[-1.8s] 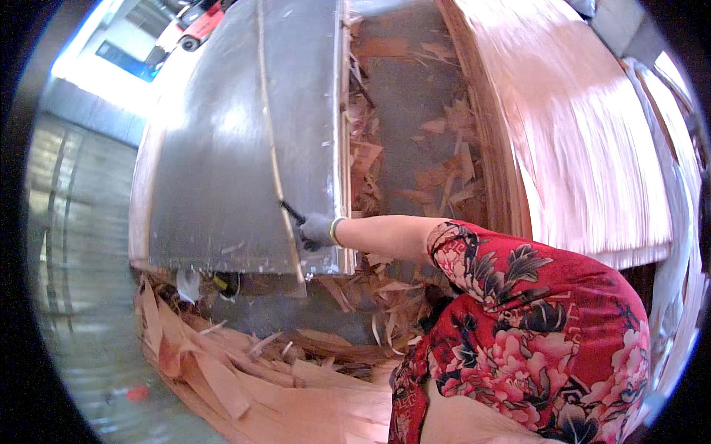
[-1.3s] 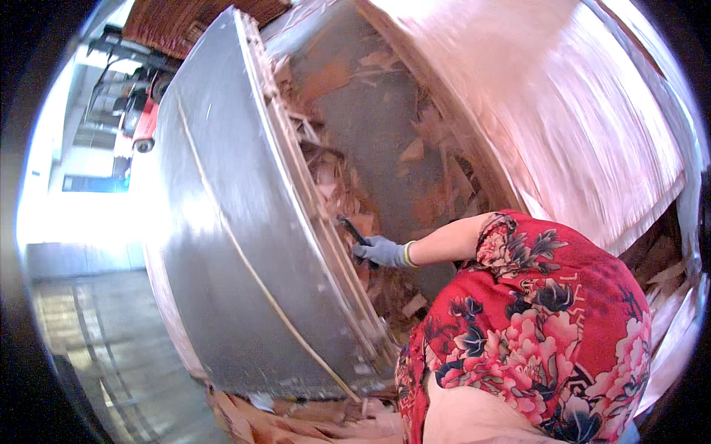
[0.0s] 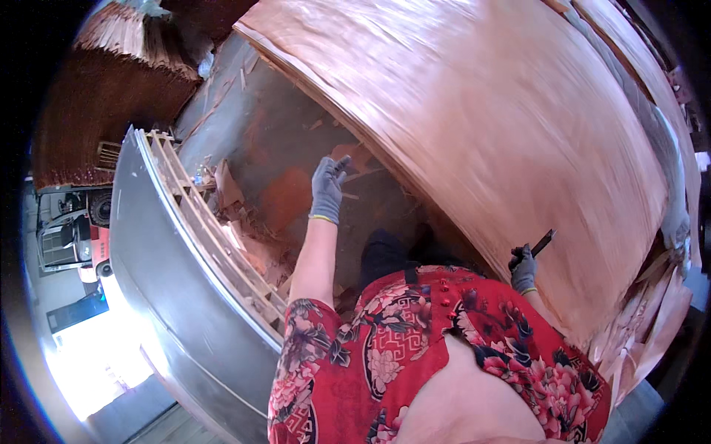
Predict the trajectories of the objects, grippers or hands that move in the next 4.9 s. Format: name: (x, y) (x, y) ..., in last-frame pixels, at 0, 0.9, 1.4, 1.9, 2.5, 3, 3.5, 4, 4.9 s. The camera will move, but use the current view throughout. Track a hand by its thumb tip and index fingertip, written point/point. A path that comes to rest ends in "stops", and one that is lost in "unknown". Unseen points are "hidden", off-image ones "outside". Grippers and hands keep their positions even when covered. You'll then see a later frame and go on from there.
black utility knife: (540, 245) (502, 178) (492, 179) (485, 184) (480, 178) (476, 176) (485, 263) (461, 286) (446, 285)
left hand: (328, 156)/(332, 155) (333, 87)/(313, 97) (326, 90)/(307, 102) (332, 82)/(314, 96) (332, 90)/(315, 98) (347, 100)/(338, 101) (385, 142)/(371, 145) (409, 158)/(405, 163) (398, 144)/(406, 148)
right hand: (529, 244)/(521, 251) (488, 186)/(482, 196) (479, 187)/(475, 197) (473, 191)/(469, 201) (469, 184)/(465, 194) (461, 184)/(454, 192) (469, 262)/(463, 266) (446, 281)/(441, 284) (435, 279)/(428, 282)

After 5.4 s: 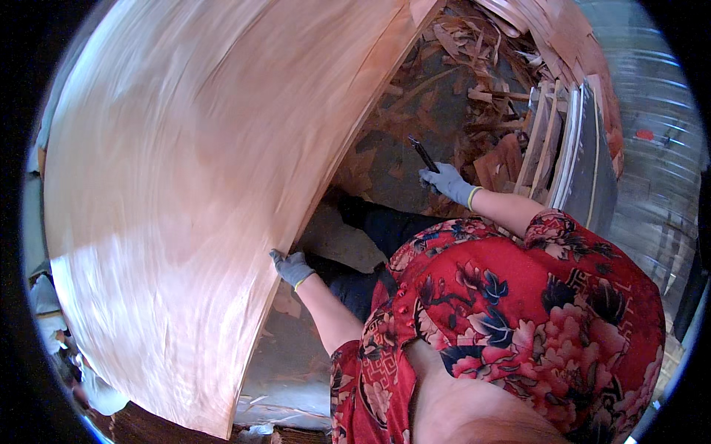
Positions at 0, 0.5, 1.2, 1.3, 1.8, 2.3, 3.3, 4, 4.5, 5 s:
long thin bamboo stick: (597, 158) (597, 158) (597, 158) (597, 158) (618, 164) (618, 133) (608, 211) (628, 210) (635, 213) (630, 220)
black utility knife: (424, 157) (434, 160) (522, 198) (536, 202) (558, 177) (555, 176) (566, 185) (612, 202) (621, 216) (610, 217)
left hand: (269, 248)/(273, 241) (270, 256)/(284, 251) (248, 269)/(250, 270) (240, 257)/(240, 259) (249, 167)/(247, 170) outside (499, 21)/(497, 22) (551, 60)/(547, 59) (613, 152)/(611, 154) (613, 181)/(610, 183)
right hand: (420, 172)/(425, 178) (426, 172)/(426, 185) (507, 195)/(505, 194) (521, 197)/(519, 195) (547, 170)/(543, 170) (549, 166)/(550, 173) (560, 174)/(554, 170) (608, 195)/(605, 192) (619, 209)/(616, 208) (610, 213)/(608, 213)

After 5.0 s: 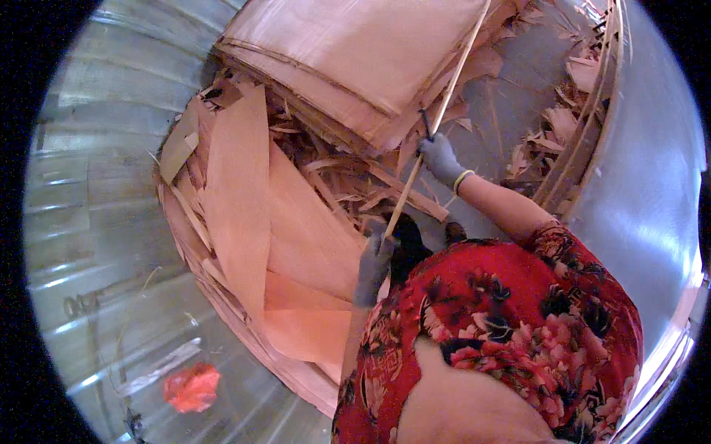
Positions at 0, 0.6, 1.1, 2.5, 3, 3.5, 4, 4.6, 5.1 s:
long thin bamboo stick: (450, 89) (384, 38) (363, 58) (393, 39) (314, 101) (338, 59) (319, 54) (389, 130) (411, 126)
black utility knife: (427, 124) (379, 78) (444, 138) (335, 37) (283, 40) (286, 35) (375, 31) (472, 85) (471, 79)
large thin wood veneer sheet: (355, 39) (355, 39) (355, 39) outside outside outside (348, 1) (379, 10) (390, 31)
left hand: (393, 239)/(386, 225) (329, 150)/(327, 150) (299, 128)/(292, 138) (318, 108)/(310, 115) (324, 127)/(317, 128) (329, 101)/(326, 120) (319, 67)/(320, 93) (277, 107)/(278, 99) (278, 85)/(284, 90)
right hand: (424, 137)/(426, 138) (369, 84)/(363, 91) (430, 137)/(428, 145) (333, 45)/(339, 47) (288, 47)/(290, 47) (290, 41)/(287, 37) (358, 38)/(360, 43) (453, 91)/(454, 94) (457, 77)/(460, 87)

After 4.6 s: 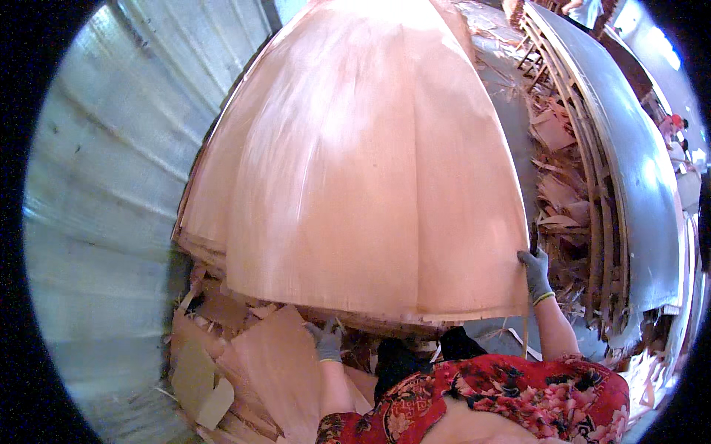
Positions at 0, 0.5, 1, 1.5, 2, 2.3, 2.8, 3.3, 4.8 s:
long thin bamboo stick: (526, 322) (504, 296) (515, 300) (526, 304) (537, 308) (536, 300) (532, 286) (597, 290) (679, 319)
black utility knife: (533, 239) (508, 217) (502, 277) (523, 278) (530, 272) (530, 271) (527, 247) (597, 231) (696, 277)
large thin wood veneer sheet: (367, 155) (383, 172) (407, 191) (454, 190) (467, 189) (467, 183) (460, 189) (480, 174) (662, 211)
left hand: (336, 320)/(327, 310) (307, 288)/(314, 291) (328, 305)/(338, 309) (347, 310)/(345, 311) (493, 282)/(476, 269) (497, 286)/(487, 279) (539, 293)/(538, 294) (434, 318)/(435, 309) (566, 214)/(563, 209)
right hand: (521, 250)/(521, 251) (499, 222)/(499, 227) (498, 284)/(499, 288) (522, 284)/(531, 284) (529, 276)/(530, 280) (529, 276)/(534, 276) (526, 257)/(532, 254) (585, 240)/(582, 237) (689, 280)/(686, 282)

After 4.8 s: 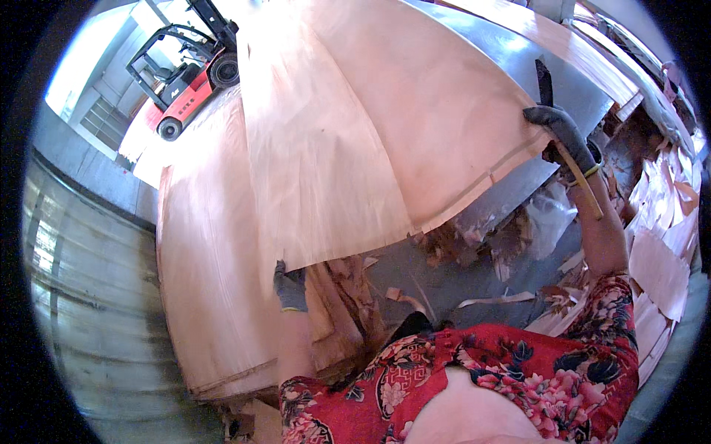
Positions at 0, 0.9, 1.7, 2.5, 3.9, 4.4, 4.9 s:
long thin bamboo stick: (578, 178) (636, 41) (617, 34) (567, 110) (520, 165) (522, 206) (462, 189)
black utility knife: (544, 87) hidden hidden (510, 44) (488, 116) (502, 178) (458, 175)
large thin wood veneer sheet: (372, 122) (465, 49) (534, 23) (472, 48) (463, 96) stops
left hand: (280, 259)/(287, 251) (515, 100)/(521, 103) (545, 125)/(551, 126) (511, 156)/(517, 157) (470, 182)/(486, 182) (482, 192)/(503, 197) (447, 202)/(464, 201)
right hand: (530, 112)/(532, 119) (592, 5)/(589, 1) outside (513, 68)/(517, 71) (488, 128)/(492, 144) (502, 195)/(501, 195) (466, 193)/(459, 201)

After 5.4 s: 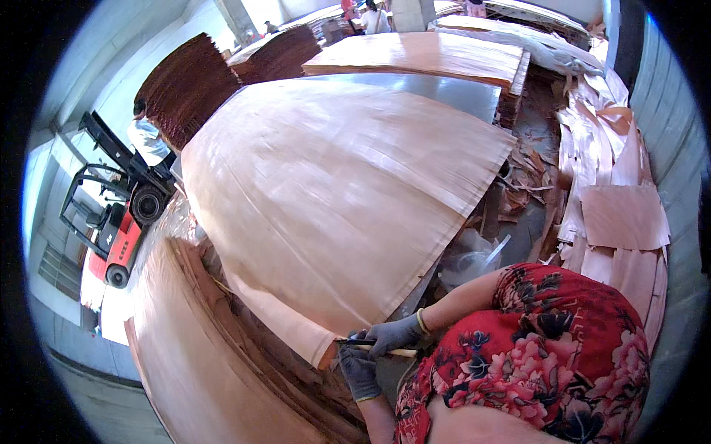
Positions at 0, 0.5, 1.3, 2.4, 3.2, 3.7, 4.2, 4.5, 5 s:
long thin bamboo stick: (398, 352) (362, 382) (252, 355) (176, 365) (211, 355) (259, 289) (257, 243) (302, 235) (256, 213)
black utility knife: (355, 342) (368, 349) (387, 324) (489, 206) (481, 146) (490, 134) (483, 148) (481, 148) (463, 148)
large thin wood veneer sheet: (333, 189) (343, 215) (331, 225) (331, 225) (311, 213) (315, 216) (315, 218) (314, 224) (283, 227)
left hand: (344, 343)/(360, 331) (348, 367)/(347, 364) outside (324, 419)/(316, 414) (339, 415)/(331, 408) (363, 374)/(360, 366) (370, 334)/(368, 325) (385, 298)/(386, 292) (336, 269)/(340, 274)
right hand: (373, 360)/(372, 358) (376, 358)/(383, 360) (394, 336)/(403, 338) (490, 207)/(489, 214) (463, 151)/(469, 154) (472, 141)/(477, 139) (472, 152)/(476, 154) (468, 152)/(471, 158) (447, 159)/(450, 164)

